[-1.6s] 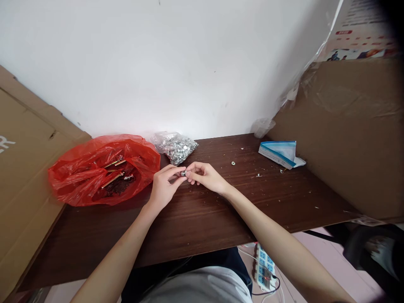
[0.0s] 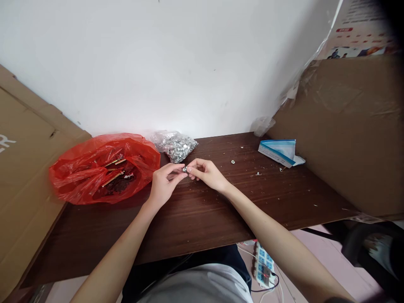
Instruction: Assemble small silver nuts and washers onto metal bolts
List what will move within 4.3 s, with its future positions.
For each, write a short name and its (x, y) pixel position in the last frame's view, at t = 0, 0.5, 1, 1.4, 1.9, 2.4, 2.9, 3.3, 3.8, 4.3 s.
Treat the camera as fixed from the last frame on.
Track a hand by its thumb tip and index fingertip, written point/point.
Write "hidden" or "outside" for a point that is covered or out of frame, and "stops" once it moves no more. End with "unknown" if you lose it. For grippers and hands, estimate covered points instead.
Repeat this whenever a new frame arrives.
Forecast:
silver bolt with nut: (185, 169) (185, 170) (185, 170) (184, 170) (185, 170) (185, 170) (186, 171) (197, 166) (206, 162) (205, 161)
left hand: (186, 175)/(186, 167) (186, 174)/(186, 168) (186, 173)/(185, 168) (186, 173)/(185, 168) (185, 174)/(185, 168) (186, 174)/(185, 169) (186, 174)/(184, 167) (165, 171)/(175, 163) (158, 179)/(171, 176) (169, 174)/(175, 176)
right hand: (187, 170)/(187, 172) (186, 172)/(186, 168) (186, 172)/(184, 168) (186, 172)/(185, 168) (186, 172)/(187, 169) (186, 171)/(187, 167) (185, 177)/(183, 166) (193, 168)/(192, 166) (205, 163)/(201, 161) (205, 163)/(201, 160)

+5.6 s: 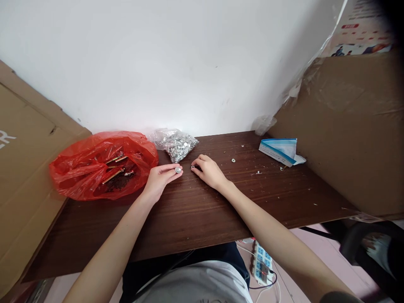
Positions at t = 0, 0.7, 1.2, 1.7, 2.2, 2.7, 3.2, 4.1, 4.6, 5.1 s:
small silver nut: (193, 167) (193, 167) (188, 164) (193, 159) (182, 167) (183, 168) (182, 170) (181, 171) (184, 170) (185, 166)
right hand: (193, 168)/(192, 167) (193, 168)/(192, 168) (190, 165)/(188, 163) (195, 161)/(196, 157) (183, 170)/(183, 165) (182, 172)/(182, 166) (183, 172)/(181, 168) (182, 173)/(182, 172) (184, 169)/(185, 169) (186, 165)/(185, 165)

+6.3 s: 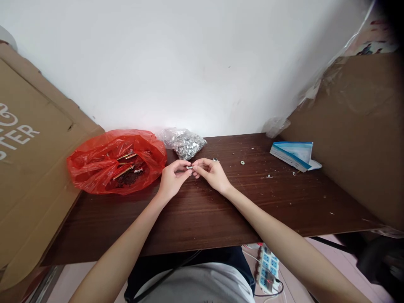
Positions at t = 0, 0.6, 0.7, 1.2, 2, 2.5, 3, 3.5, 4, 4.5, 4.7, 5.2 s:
right hand: (193, 167)/(193, 167) (194, 169)/(192, 164) (194, 168)/(193, 163) (194, 169)/(195, 164) (195, 167)/(192, 166) (196, 165)/(197, 168) (195, 165)/(198, 176) (197, 163)/(196, 164) (194, 170)/(192, 164) (195, 169)/(196, 171) stops

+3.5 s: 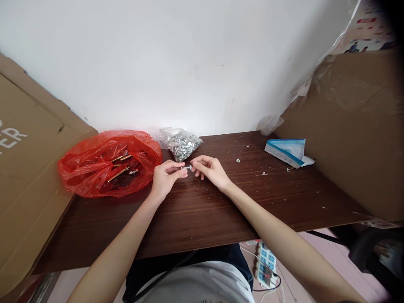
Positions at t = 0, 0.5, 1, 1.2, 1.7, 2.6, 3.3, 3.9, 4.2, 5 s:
left hand: (189, 172)/(186, 164) (189, 171)/(186, 164) (191, 174)/(190, 162) (190, 174)/(189, 163) (190, 172)/(189, 167) (188, 166)/(182, 179) (186, 165)/(181, 178) (184, 165)/(181, 178) (185, 165)/(181, 178) (189, 169)/(188, 173)
right hand: (192, 163)/(191, 164) (189, 170)/(187, 164) (190, 169)/(191, 171) (191, 168)/(191, 171) (191, 167)/(193, 171) (188, 172)/(188, 170) (192, 165)/(190, 168) (189, 171)/(190, 169) stops

